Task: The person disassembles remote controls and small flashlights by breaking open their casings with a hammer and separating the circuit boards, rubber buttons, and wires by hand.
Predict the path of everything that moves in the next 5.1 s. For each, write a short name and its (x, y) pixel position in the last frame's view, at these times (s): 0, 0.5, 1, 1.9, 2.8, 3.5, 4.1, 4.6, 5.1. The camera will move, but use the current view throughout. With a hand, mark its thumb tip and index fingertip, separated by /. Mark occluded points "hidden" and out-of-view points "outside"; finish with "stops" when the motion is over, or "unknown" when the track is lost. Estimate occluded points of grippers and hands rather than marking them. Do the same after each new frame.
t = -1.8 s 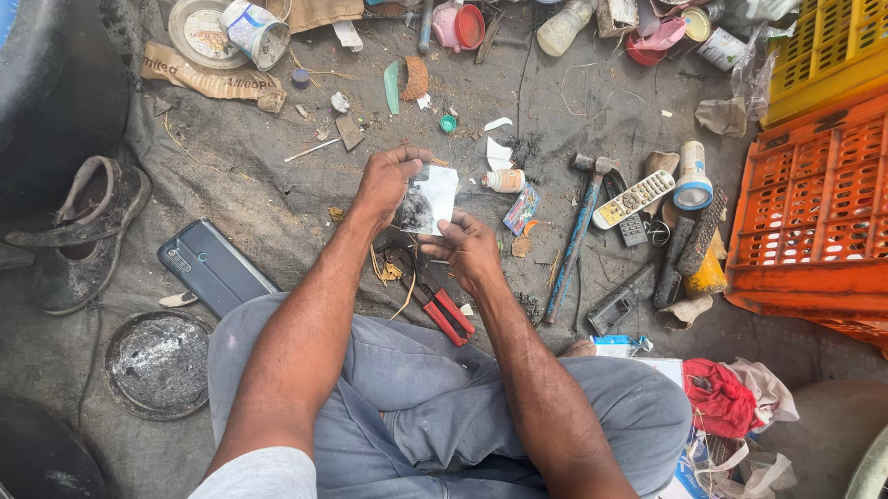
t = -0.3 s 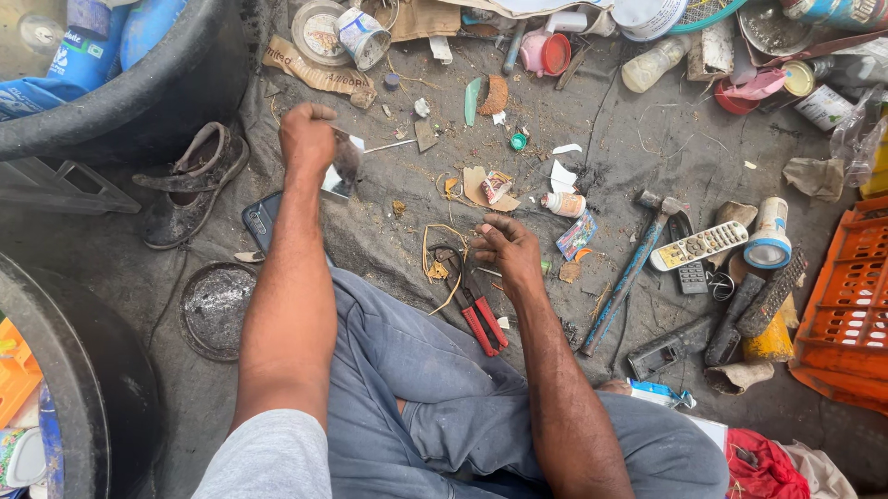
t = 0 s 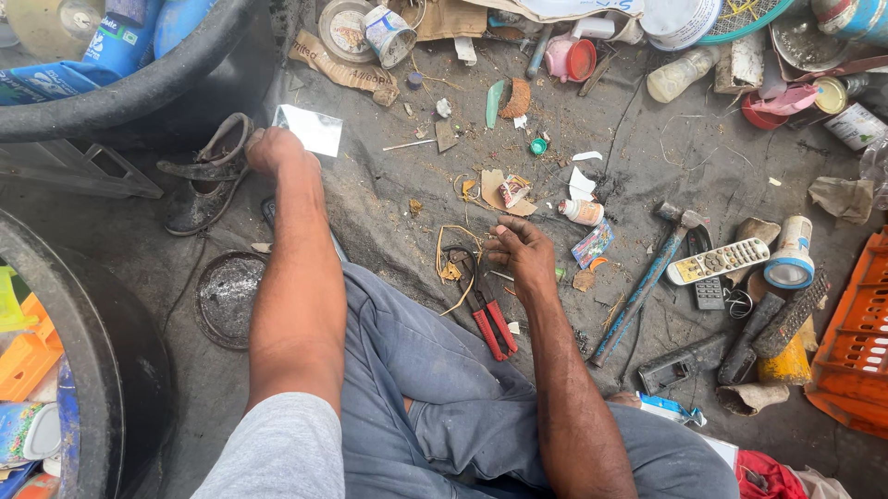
square mirror piece: (308, 132) (328, 119) (323, 108) (202, 257) (184, 256) stops
round dark pan: (236, 299) (236, 299) (236, 299) (236, 299) (390, 144) (515, 206) outside stops
white and blue tin can: (388, 36) (388, 36) (388, 36) (388, 36) (388, 36) (388, 36) (388, 36) (388, 36) (538, 146)
left hand: (294, 147)/(296, 133) (321, 129)/(321, 115) (302, 113)/(294, 106) (167, 247)/(160, 229) (355, 137)/(340, 130) (469, 194)/(477, 197) (227, 195)/(217, 171) (414, 86)/(382, 61) (514, 151)/(523, 125)
right hand: (501, 229)/(501, 221) (498, 230)/(498, 220) (503, 229)/(503, 219) (498, 223)/(497, 212) (498, 226)/(498, 214) (555, 212)/(547, 195) (521, 215)/(525, 201) (505, 221)/(515, 201) (551, 192)/(566, 183)

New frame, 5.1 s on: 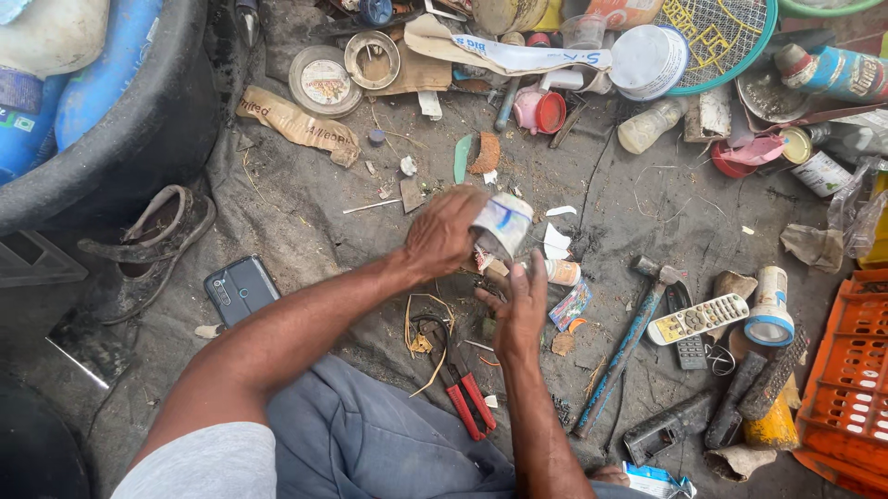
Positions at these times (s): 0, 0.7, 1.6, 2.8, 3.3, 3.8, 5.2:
white and blue tin can: (501, 223) (519, 288) (505, 313) (576, 355) outside hidden hidden
round dusty lid: (325, 80) (327, 82) (264, 72) (534, 324) outside hidden hidden
left hand: (477, 222)/(484, 195) (342, 110)/(340, 111) (235, 144)/(235, 104) (489, 317)/(492, 303) (508, 321)/(506, 305) (492, 318)/(488, 302) (401, 248)/(395, 235)
right hand: (518, 270)/(533, 254) (514, 278)/(528, 266) (503, 299)/(522, 275) (581, 337)/(571, 327) outside unknown

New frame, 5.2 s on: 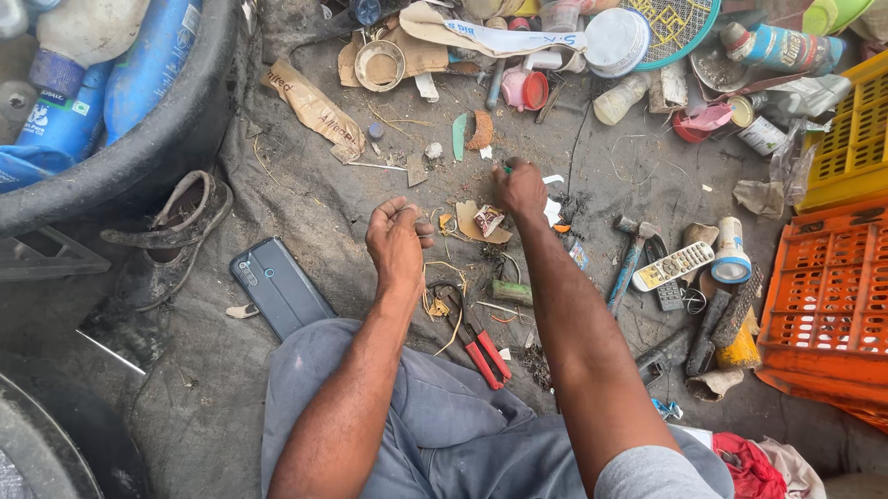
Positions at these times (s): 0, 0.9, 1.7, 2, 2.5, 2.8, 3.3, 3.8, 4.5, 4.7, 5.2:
flat tan shard: (477, 223) (430, 208) (378, 199) (377, 202) (370, 195) (395, 203) (366, 235) (320, 285) hidden hidden hidden
dark blue bottle cap: (375, 130) (375, 130) (422, 103) hidden hidden hidden hidden hidden hidden hidden hidden
small whitish lump: (433, 150) (433, 150) (420, 131) hidden hidden hidden hidden hidden hidden hidden hidden
mint green plastic shard: (459, 136) (459, 136) (459, 136) (445, 140) (405, 165) (474, 207) (454, 247) (420, 313) hidden hidden hidden
grey-brown square scrap: (418, 169) (418, 169) (418, 169) (418, 169) (442, 195) (460, 214) (426, 262) (365, 345) hidden hidden hidden
printed brown cardboard strip: (315, 109) (315, 109) (315, 109) (315, 109) (315, 109) (315, 109) (315, 109) (315, 109) (315, 109) (320, 104) (487, 147)
crumpled red and white wrapper: (488, 219) (488, 219) (488, 219) (488, 219) (488, 219) (488, 219) (488, 219) (488, 219) (488, 219) (488, 219) (543, 158)
left hand: (413, 211)/(405, 200) (437, 212)/(431, 207) (376, 182)/(370, 171) (375, 183)/(369, 173) (369, 181)/(363, 172) (396, 201)/(395, 191) (491, 238)/(484, 247) (400, 202)/(415, 204) (342, 196)/(343, 189) (345, 189)/(342, 183) (403, 197)/(399, 193)
right hand: (494, 163)/(506, 157) (443, 188)/(448, 183) (404, 109)/(402, 97) (454, 132)/(437, 118) (409, 173)/(421, 167) (454, 206)/(457, 194) (483, 256)/(469, 246) (367, 376)/(369, 342) (380, 172)/(391, 138) (344, 148)/(346, 137) (538, 175)/(533, 172)

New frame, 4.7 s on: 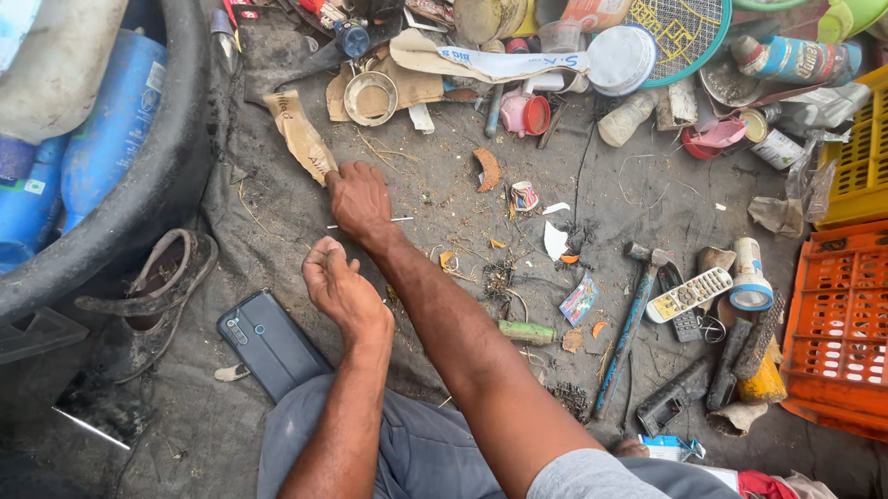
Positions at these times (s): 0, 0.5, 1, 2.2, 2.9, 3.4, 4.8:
printed brown cardboard strip: (301, 136) (484, 175) (519, 204) (563, 269) outside stops
crumpled red and white wrapper: (523, 195) (541, 180) hidden hidden hidden hidden hidden
white plastic shard: (555, 240) (554, 233) (553, 225) (524, 291) (561, 343) hidden (461, 296)
blue and pink packet: (579, 298) (579, 298) (579, 298) (503, 300) (528, 331) outside outside
curved orange plastic bit: (599, 328) (599, 328) (599, 328) (599, 328) (599, 328) (599, 328) (458, 306)
left hand: (334, 246)/(331, 237) (398, 248)/(393, 242) (464, 267)/(458, 261) (517, 316)/(512, 317) (544, 363)/(539, 351) (529, 337)/(518, 321) (458, 261)/(464, 266)
right hand: (330, 190)/(332, 177) (540, 206)/(535, 202) (556, 255)/(580, 223) (579, 320)/(572, 310) (573, 383)/(590, 351) (759, 496)/outside (553, 203)/(549, 196)

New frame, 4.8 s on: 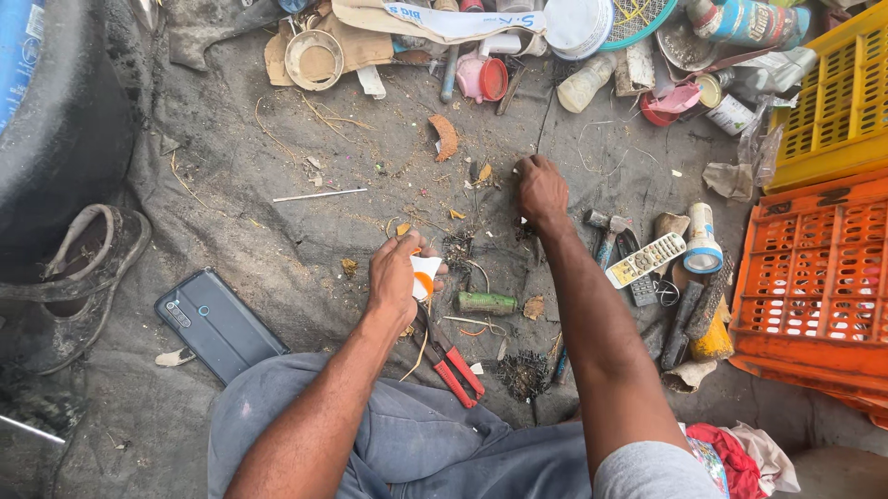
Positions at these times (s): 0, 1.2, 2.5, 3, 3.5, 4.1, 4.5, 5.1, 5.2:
green cylinder: (487, 302) (487, 302) (487, 302) (532, 309) (555, 338) hidden hidden hidden hidden
thin curved black strip: hidden hidden hidden hidden (405, 256) (528, 316) hidden hidden hidden
left hand: (416, 232)/(423, 239) (480, 283)/(469, 276) (458, 265)/(446, 260) (426, 298)/(432, 296) (401, 275)/(395, 273) (454, 324)/(436, 285) (439, 284)/(419, 263) (452, 293)/(437, 271) (456, 294)/(442, 273)
right hand: (513, 173)/(510, 167) (476, 266)/(455, 282) (702, 470)/(709, 451) (546, 304)/(550, 290) (539, 353)/(536, 331) (529, 331)/(532, 318) outside outside outside

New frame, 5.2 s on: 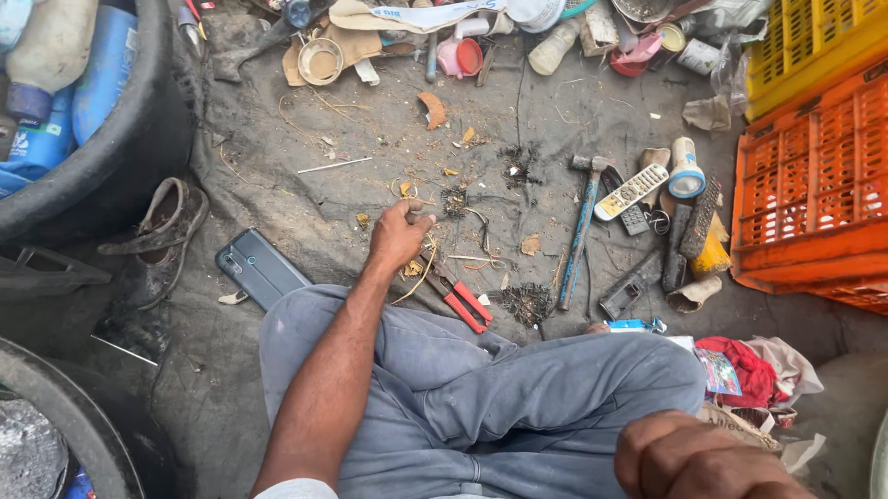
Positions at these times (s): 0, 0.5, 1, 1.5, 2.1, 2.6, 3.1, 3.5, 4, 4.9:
white remote control: (631, 191) (631, 191) (631, 191) (637, 177) (630, 165) (434, 166) (407, 170) (405, 165) stops
blue-handled hammer: (580, 233) (580, 233) (580, 233) (580, 233) (580, 233) (580, 233) (576, 218) (505, 186) (530, 151) (439, 205)
left hand: (433, 220)/(420, 206) (452, 217)/(439, 204) (445, 216)/(432, 202) (444, 207)/(432, 195) (454, 213)/(443, 200) (448, 206)/(440, 199) (388, 193)/(381, 191) (381, 186)/(380, 194) (385, 188)/(380, 193) (387, 191)/(382, 193)
right hand: outside (700, 486)/outside outside/(524, 445) (616, 191)/(630, 203) (601, 177)/(619, 189) (503, 190)/(512, 190) (564, 212)/(579, 218) (492, 201)/(512, 177) (490, 193)/(515, 159) (445, 221)/(456, 185)

